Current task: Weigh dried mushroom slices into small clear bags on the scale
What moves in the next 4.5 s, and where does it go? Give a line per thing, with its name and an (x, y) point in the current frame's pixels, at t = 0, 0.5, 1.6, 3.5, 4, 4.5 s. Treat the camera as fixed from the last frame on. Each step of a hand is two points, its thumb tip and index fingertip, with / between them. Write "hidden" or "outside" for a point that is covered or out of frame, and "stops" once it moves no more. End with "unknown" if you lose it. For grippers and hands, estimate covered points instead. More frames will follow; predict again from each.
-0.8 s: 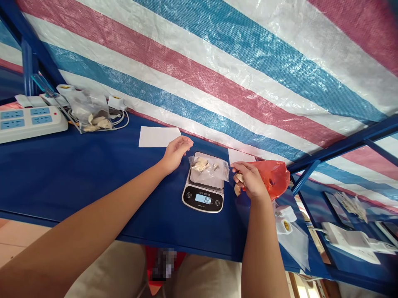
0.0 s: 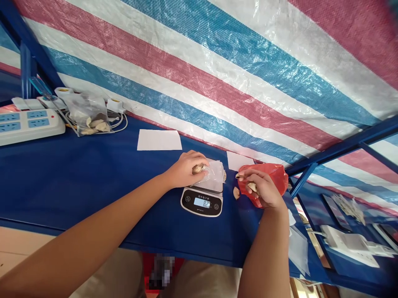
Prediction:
red plastic bag: (267, 180) (267, 180) hidden (257, 184) (269, 184) (269, 184)
handful of pale mushroom slices: (251, 188) (245, 177) hidden hidden hidden hidden
dark mushroom slice: hidden hidden hidden hidden (233, 171) (216, 172)
left hand: (208, 173)/(209, 169) (201, 158)/(201, 155) (201, 158)/(200, 157) (201, 158)/(200, 158) (203, 162)/(201, 159) (195, 147)/(194, 151)
right hand: (243, 179)/(236, 176) (248, 172)/(245, 167) unknown

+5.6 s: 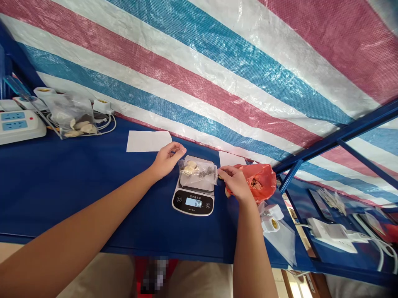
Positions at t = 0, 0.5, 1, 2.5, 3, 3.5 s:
dark mushroom slice: (208, 172) (205, 171) (269, 172) hidden hidden hidden
left hand: (187, 150)/(184, 152) (195, 166)/(191, 160) (195, 166)/(191, 162) (193, 162)/(188, 155) stops

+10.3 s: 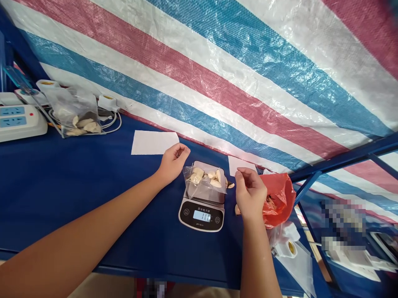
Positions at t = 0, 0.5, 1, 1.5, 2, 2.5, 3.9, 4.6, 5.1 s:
red plastic bag: (275, 199) (275, 199) (275, 199) (275, 199) (270, 203) (266, 196) (275, 203) stops
few pale mushroom slices: (215, 179) (215, 179) (213, 178) (315, 202) hidden hidden hidden hidden hidden
left hand: (190, 151)/(188, 155) (190, 150)/(188, 155) (191, 151)/(189, 155) (191, 152)/(189, 155) (192, 153)/(191, 155) (193, 154)/(192, 157) (207, 175)/(201, 169) (204, 167)/(201, 163) (182, 143)/(182, 148)
right hand: (239, 173)/(237, 171) (231, 175)/(232, 170) (217, 176)/(219, 173) (327, 204)/(332, 207) (258, 191)/(255, 187) (258, 194)/(257, 193) (227, 185)/(230, 187) (226, 186)/(225, 167) (241, 176)/(239, 179)

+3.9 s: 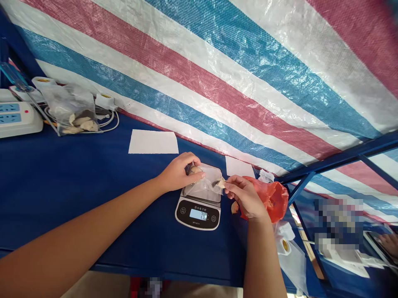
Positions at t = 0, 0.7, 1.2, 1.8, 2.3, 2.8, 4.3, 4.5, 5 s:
small clear bag of mushroom slices: (204, 179) (204, 176) (203, 177) (203, 177) (203, 177) (204, 179) (203, 177) (211, 176) (216, 164)
pale mushroom slice with dark edge: (220, 184) (215, 178) (215, 178) (215, 178) (215, 178) (213, 180) (213, 180) (222, 178) (219, 166)
left hand: (203, 174)/(198, 168) (200, 166)/(198, 162) (179, 142)/(179, 147) (175, 159)/(173, 159) (192, 156)/(191, 157) (197, 191)/(202, 168) (188, 148)/(188, 153) (187, 147)/(187, 153) (185, 146)/(186, 153)
right hand: (223, 184)/(226, 186) (222, 185)/(222, 166) (237, 175)/(235, 178) (235, 177)/(234, 182) (232, 176)/(229, 183) (213, 196)/(220, 191) (222, 176)/(222, 183) (230, 172)/(230, 177) (233, 150)/(232, 158)

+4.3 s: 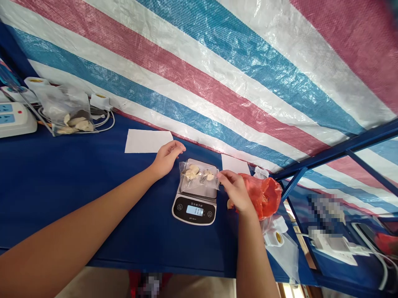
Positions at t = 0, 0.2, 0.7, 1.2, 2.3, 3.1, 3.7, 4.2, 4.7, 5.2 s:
small clear bag of mushroom slices: (199, 175) (206, 172) (210, 161) (207, 176) stops
pale mushroom slice with dark edge: (209, 177) (216, 175) (214, 163) (224, 184) hidden hidden hidden hidden hidden hidden
small mushroom sliver: (224, 183) (224, 183) (224, 183) hidden hidden hidden hidden hidden hidden (247, 182)
right hand: (217, 173)/(217, 180) (223, 168)/(224, 173) (224, 146)/(225, 155) (241, 206)/(235, 212) (228, 184)/(227, 184) (281, 188)/(280, 189) (259, 181)/(262, 176) (222, 184)/(221, 170) (230, 186)/(227, 183) (245, 184)/(246, 183)

